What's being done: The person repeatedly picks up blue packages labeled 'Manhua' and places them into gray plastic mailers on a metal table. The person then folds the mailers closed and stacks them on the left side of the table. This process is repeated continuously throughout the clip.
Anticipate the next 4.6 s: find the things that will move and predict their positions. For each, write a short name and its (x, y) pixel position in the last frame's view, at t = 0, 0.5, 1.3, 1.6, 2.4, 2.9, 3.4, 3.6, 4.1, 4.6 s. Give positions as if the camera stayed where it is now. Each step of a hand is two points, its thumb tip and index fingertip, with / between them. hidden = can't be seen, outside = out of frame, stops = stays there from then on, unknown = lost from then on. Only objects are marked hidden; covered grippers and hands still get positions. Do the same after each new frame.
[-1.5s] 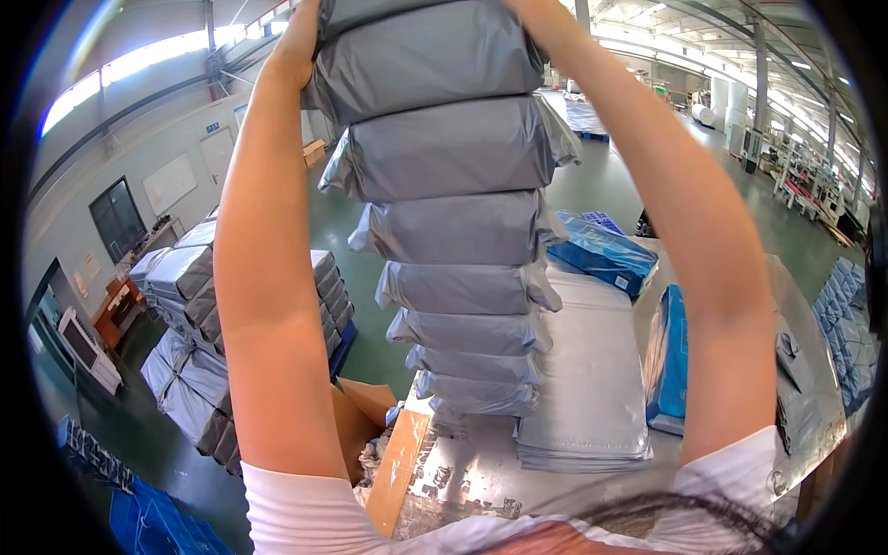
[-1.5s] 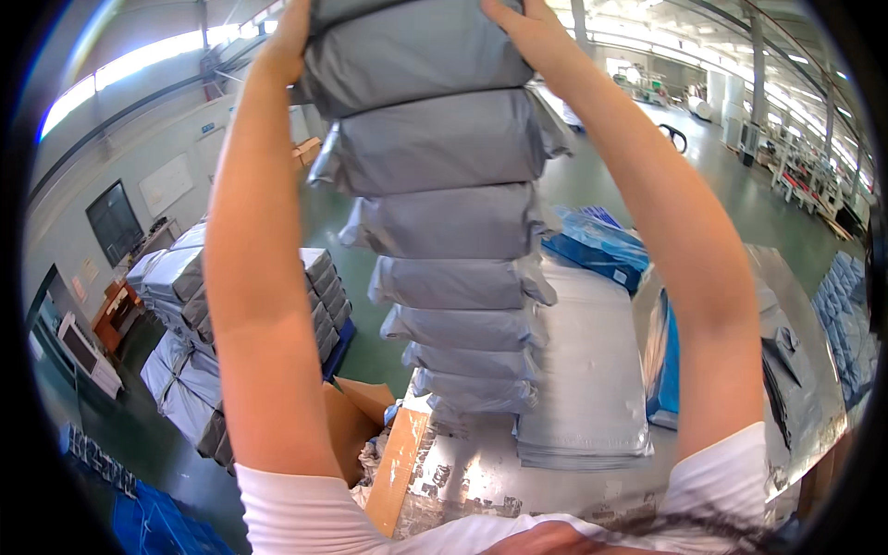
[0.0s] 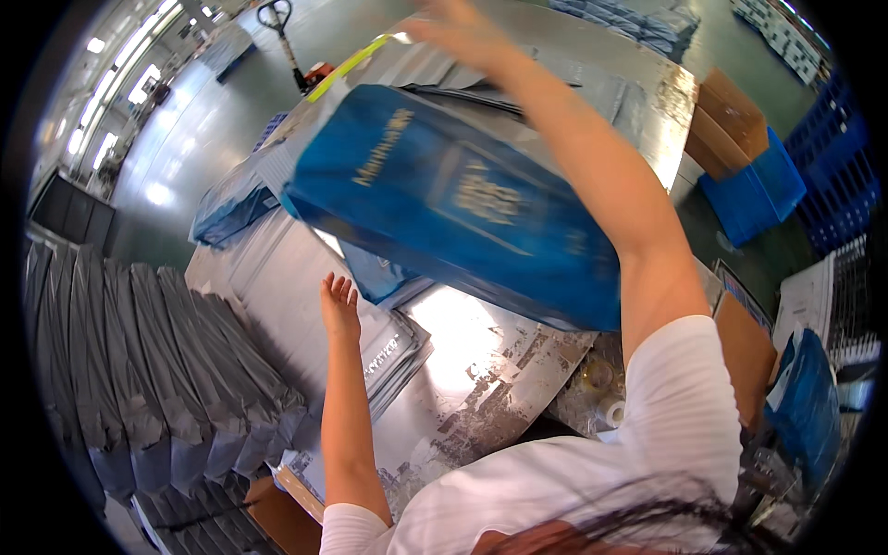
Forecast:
blue Manhua package: (458, 208) (370, 180) (338, 253) (312, 314) (436, 414) (419, 423) (418, 424) (418, 424) (418, 424) hidden
gray plastic mailer: (291, 305) (291, 305) (291, 305) (291, 305) (291, 305) (287, 310) (289, 313) (292, 322) (319, 328) (346, 363)
left hand: (327, 282)/(338, 273) (385, 266)/(421, 270) (329, 310)/(346, 299) (287, 364)/(313, 347) (401, 508)/(405, 501) (314, 392)/(316, 391) (305, 395)/(303, 394) (318, 407)/(315, 405) (359, 434)/(358, 433) (394, 466)/(396, 467)
right hand: (416, 56)/(417, 36) (517, 147)/(496, 147) (443, 281)/(451, 228) (408, 311)/(404, 255) (505, 486)/(491, 446) (386, 324)/(380, 313) (376, 308)/(377, 301) (386, 331)/(386, 320) (434, 362)/(440, 358) (474, 383)/(481, 380)

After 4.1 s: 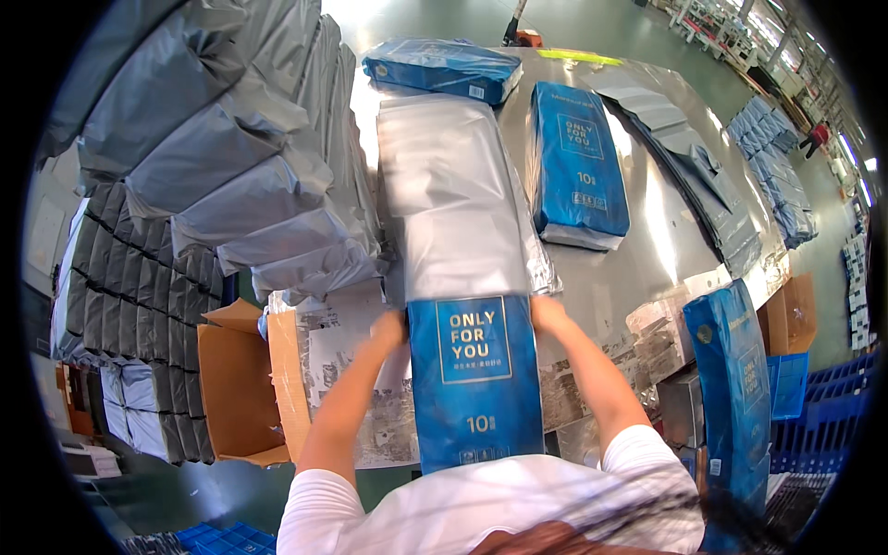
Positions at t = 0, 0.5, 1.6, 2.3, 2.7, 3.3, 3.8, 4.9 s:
gray plastic mailer: (462, 215) (472, 261) (469, 264) (470, 268) (475, 264) (425, 384) (362, 399) (339, 345)
left hand: (405, 334)/(402, 332) (421, 386)/(418, 388) (402, 380)/(416, 369) (415, 363)/(415, 378) (431, 308)/(427, 300) (393, 490)/(373, 450) (334, 454)/(320, 434) (264, 229)/(266, 227)
right hand: (533, 318)/(535, 319) (558, 356)/(562, 358) (592, 387)/(575, 372) (549, 349)/(552, 363) (533, 309)/(524, 305) (487, 485)/(505, 445) (417, 435)/(425, 409) (328, 212)/(347, 184)

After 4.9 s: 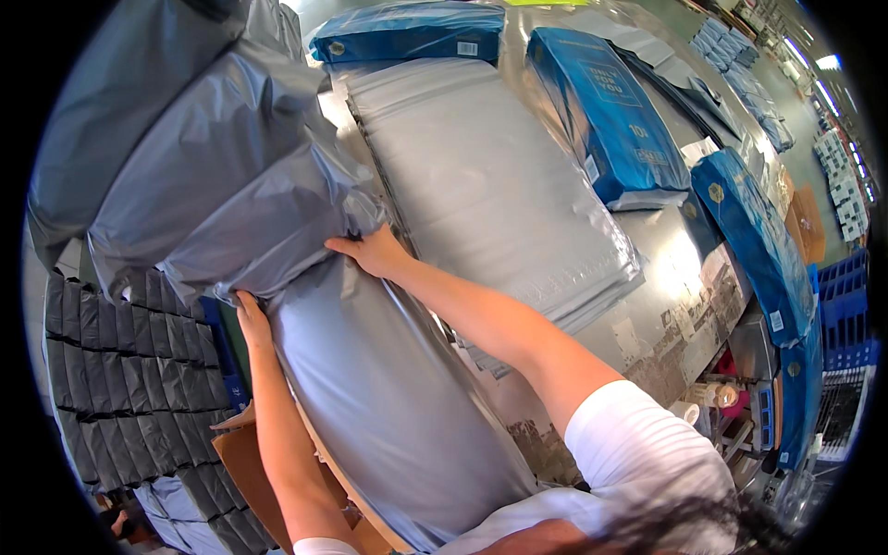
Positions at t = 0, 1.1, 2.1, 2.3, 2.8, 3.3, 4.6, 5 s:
gray plastic mailer: (388, 402) (355, 331) (350, 340) stops
blue Manhua package: (756, 243) (756, 243) (747, 244) (752, 241) (830, 228) (785, 282) (569, 363) (578, 364)
gray plastic mailer: (493, 194) (493, 194) (493, 194) (493, 194) (493, 194) (493, 194) (470, 156) (494, 177)
left hand: (242, 293)/(242, 287) (411, 409)/(386, 354) (732, 278)/(710, 279) (741, 253)/(726, 252) (788, 178)/(790, 189) (710, 289)/(705, 254) (454, 289)/(450, 290) (467, 306)/(458, 305)
right hand: (327, 249)/(340, 201) (319, 207)/(346, 179) (781, 263)/(778, 277) (781, 262)/(775, 275) (868, 263)/(865, 208) (847, 299)/(828, 251) (579, 226)/(581, 225) (593, 239)/(590, 235)

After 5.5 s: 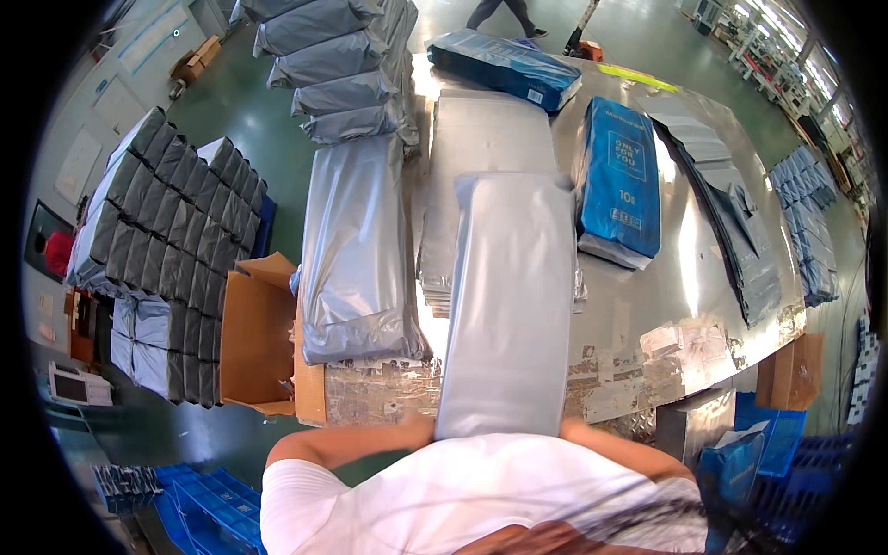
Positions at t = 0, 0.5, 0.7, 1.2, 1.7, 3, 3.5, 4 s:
gray plastic mailer: (509, 305) (514, 260) (516, 265) (518, 272) (517, 269) (413, 249) (343, 241) (341, 234)
left hand: (439, 430)/(435, 425) (453, 389)/(439, 402) (449, 400)/(445, 407) (441, 404)/(443, 412) (440, 374)/(451, 369) (353, 362)/(344, 336) (283, 330)/(300, 320) (335, 387)/(337, 387)
right hand: (558, 430)/(560, 427) (571, 394)/(584, 400) (535, 419)/(548, 414) (571, 468)/(571, 463) (586, 378)/(581, 373) (487, 350)/(486, 319) (392, 286)/(391, 288) (619, 356)/(622, 348)

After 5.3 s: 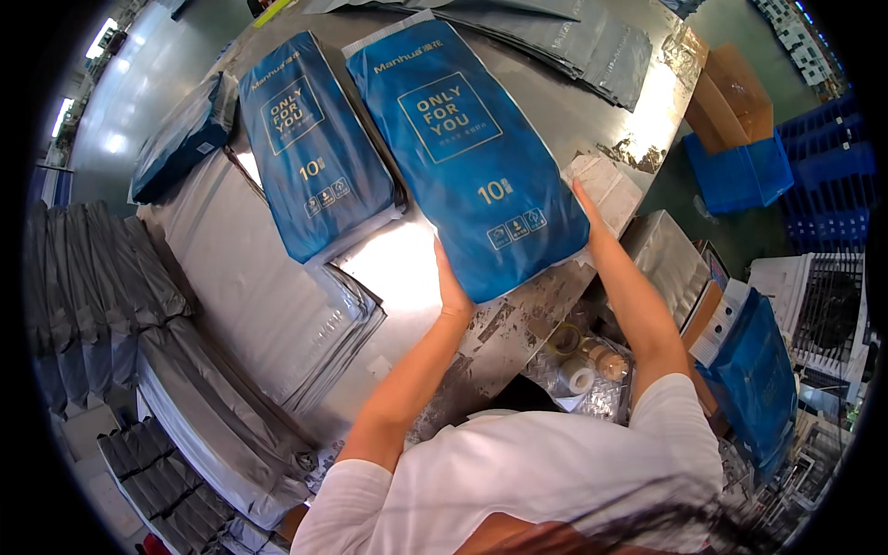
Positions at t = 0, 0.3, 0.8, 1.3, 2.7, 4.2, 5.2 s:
blue Manhua package: (465, 160) (486, 165) (492, 231) (370, 383) (371, 426) hidden hidden
gray plastic mailer: (257, 277) (257, 277) (257, 277) (257, 277) (249, 290) (293, 347) (297, 351)
left hand: (451, 244)/(462, 226) (416, 211)/(444, 195) (405, 292)/(422, 257) (399, 479)/(348, 435) (271, 388)/(267, 387) (375, 450)/(381, 450) (363, 469)/(360, 460)
right hand: (576, 177)/(546, 179) (611, 148)/(578, 120) (595, 149)/(548, 155) (477, 358)/(451, 338) (340, 308)/(337, 301) (388, 447)/(388, 437) (547, 393)/(537, 384)

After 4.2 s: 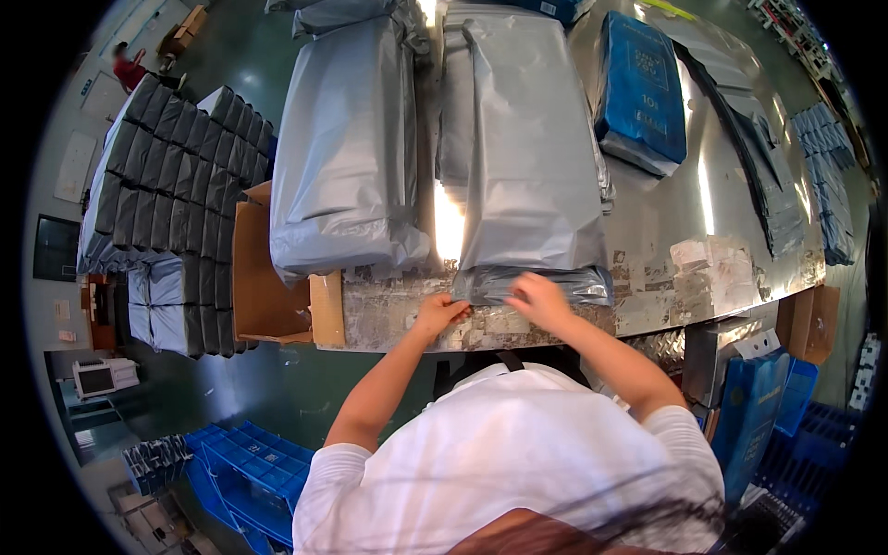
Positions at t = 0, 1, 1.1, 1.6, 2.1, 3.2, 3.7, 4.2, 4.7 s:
gray plastic mailer: (531, 160) (532, 164) (532, 164) (534, 181) (524, 185) (317, 128) (309, 133) stops
blue Manhua package: (749, 416) (749, 416) (749, 416) (749, 416) (749, 416) (749, 416) (760, 347) (728, 312) (709, 198)
left hand: (466, 302)/(468, 308) (431, 309)/(442, 299) (434, 294)/(457, 283) (439, 281)/(439, 288) (456, 261)/(448, 249) (256, 199)/(269, 197) (420, 344)/(415, 351) (518, 306)/(511, 312) (667, 210)/(658, 211)
right hand: (512, 301)/(520, 293) (623, 376)/(619, 365) (628, 318)/(618, 303) (631, 274)/(631, 282) (608, 250)/(603, 246) (345, 165)/(366, 140) (761, 295)/(775, 299) (778, 385)/(774, 401) (749, 280)/(737, 286)

